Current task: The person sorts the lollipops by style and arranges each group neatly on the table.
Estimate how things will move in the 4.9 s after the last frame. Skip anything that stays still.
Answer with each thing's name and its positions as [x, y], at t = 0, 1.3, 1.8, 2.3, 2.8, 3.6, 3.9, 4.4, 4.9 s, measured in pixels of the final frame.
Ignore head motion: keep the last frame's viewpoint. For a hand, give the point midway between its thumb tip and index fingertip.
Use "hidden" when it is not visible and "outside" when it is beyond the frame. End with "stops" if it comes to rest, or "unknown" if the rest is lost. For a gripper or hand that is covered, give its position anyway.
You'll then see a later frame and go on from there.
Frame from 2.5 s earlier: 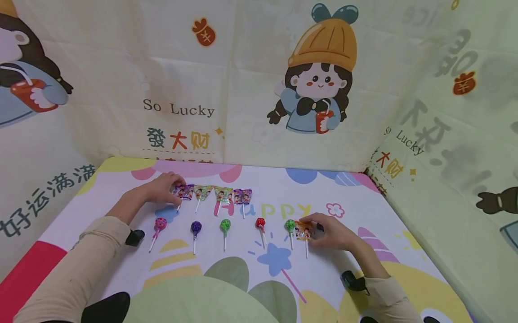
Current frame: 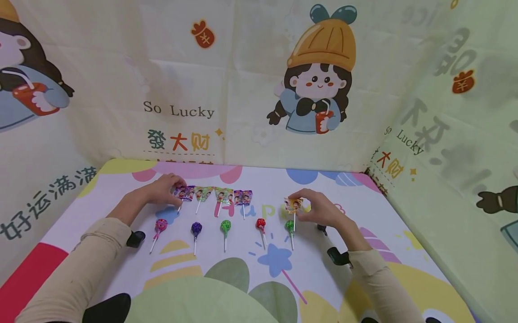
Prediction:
orange flat-wrapped lollipop: [294, 205] [271, 197] [265, 197] stops
left hand: [181, 197] [181, 198] [181, 198] [181, 198] [181, 198] [179, 199] [175, 199] [172, 199] [169, 205]
right hand: [292, 207] [269, 200] [263, 200] [261, 202] [262, 203] [266, 204] [267, 206] [263, 211] [252, 214]

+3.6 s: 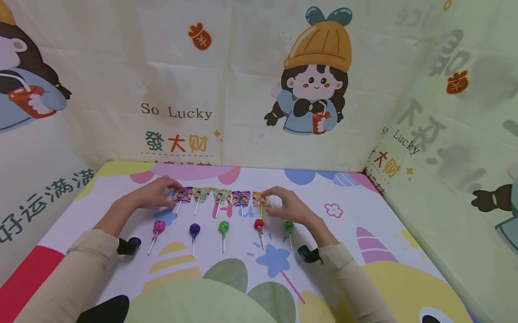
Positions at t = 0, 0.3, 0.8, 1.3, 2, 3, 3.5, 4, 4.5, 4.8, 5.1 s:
pink round lollipop: [159, 228] [159, 228] [159, 228] [159, 228] [159, 228] [159, 228] [160, 227] [160, 227] [171, 223] stops
left hand: [177, 199] [173, 199] [170, 199] [167, 205] [164, 216] [159, 227] [160, 231] [160, 232] [172, 227] stops
right hand: [263, 204] [264, 206] [260, 211] [249, 214] [223, 219] [192, 230] [188, 231] [192, 235] [193, 236] [191, 235] [188, 228]

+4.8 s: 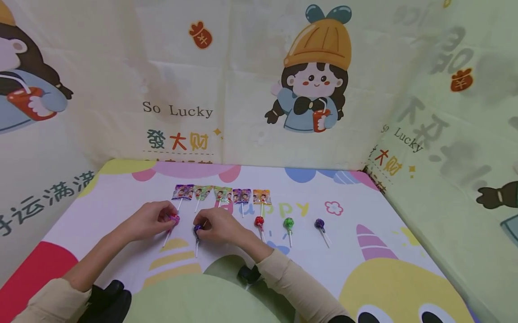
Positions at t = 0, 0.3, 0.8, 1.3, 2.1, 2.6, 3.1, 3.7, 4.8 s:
dark purple round lollipop: [197, 230] [193, 223] stops
green round lollipop: [225, 224] [225, 224] [225, 224] [225, 224] [225, 224] [225, 224] [225, 224] [225, 224] [206, 220]
right hand: [192, 232] [189, 225] [184, 222] [186, 221] [204, 218] [216, 223] [220, 227] [220, 227] [201, 222]

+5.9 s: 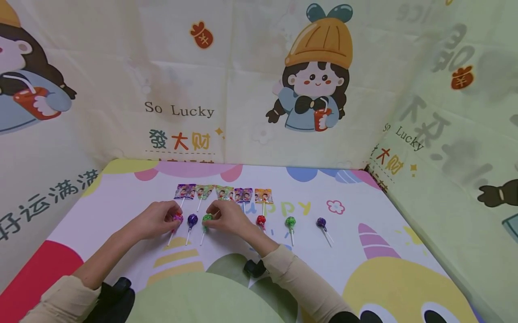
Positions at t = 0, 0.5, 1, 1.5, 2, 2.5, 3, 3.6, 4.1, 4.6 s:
right hand: [203, 221] [210, 221] [224, 220] [234, 220] [242, 219] [253, 219] [257, 221] [257, 224] [257, 222] [252, 218]

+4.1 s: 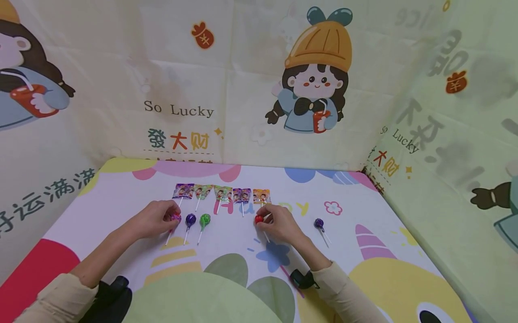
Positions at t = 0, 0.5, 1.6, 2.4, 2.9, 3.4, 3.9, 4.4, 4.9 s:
red round lollipop: [259, 220] [254, 216] [227, 218] [220, 220] stops
right hand: [256, 223] [251, 218] [223, 220] [214, 222] [216, 222] [224, 222] [235, 222] [248, 221] [260, 219]

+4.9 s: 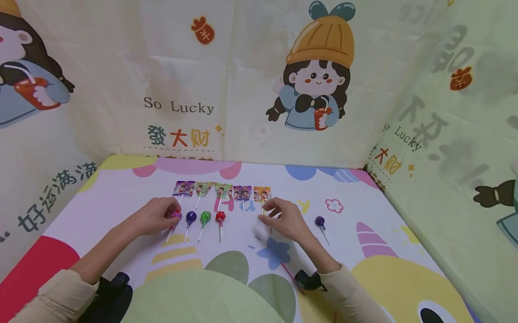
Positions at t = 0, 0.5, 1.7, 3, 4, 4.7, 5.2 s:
green round lollipop: hidden hidden [290, 219] [289, 220] [282, 211] [267, 208] [254, 206]
right hand: [261, 216] [273, 214] [288, 218] [288, 220] [280, 212] [265, 210] [251, 208]

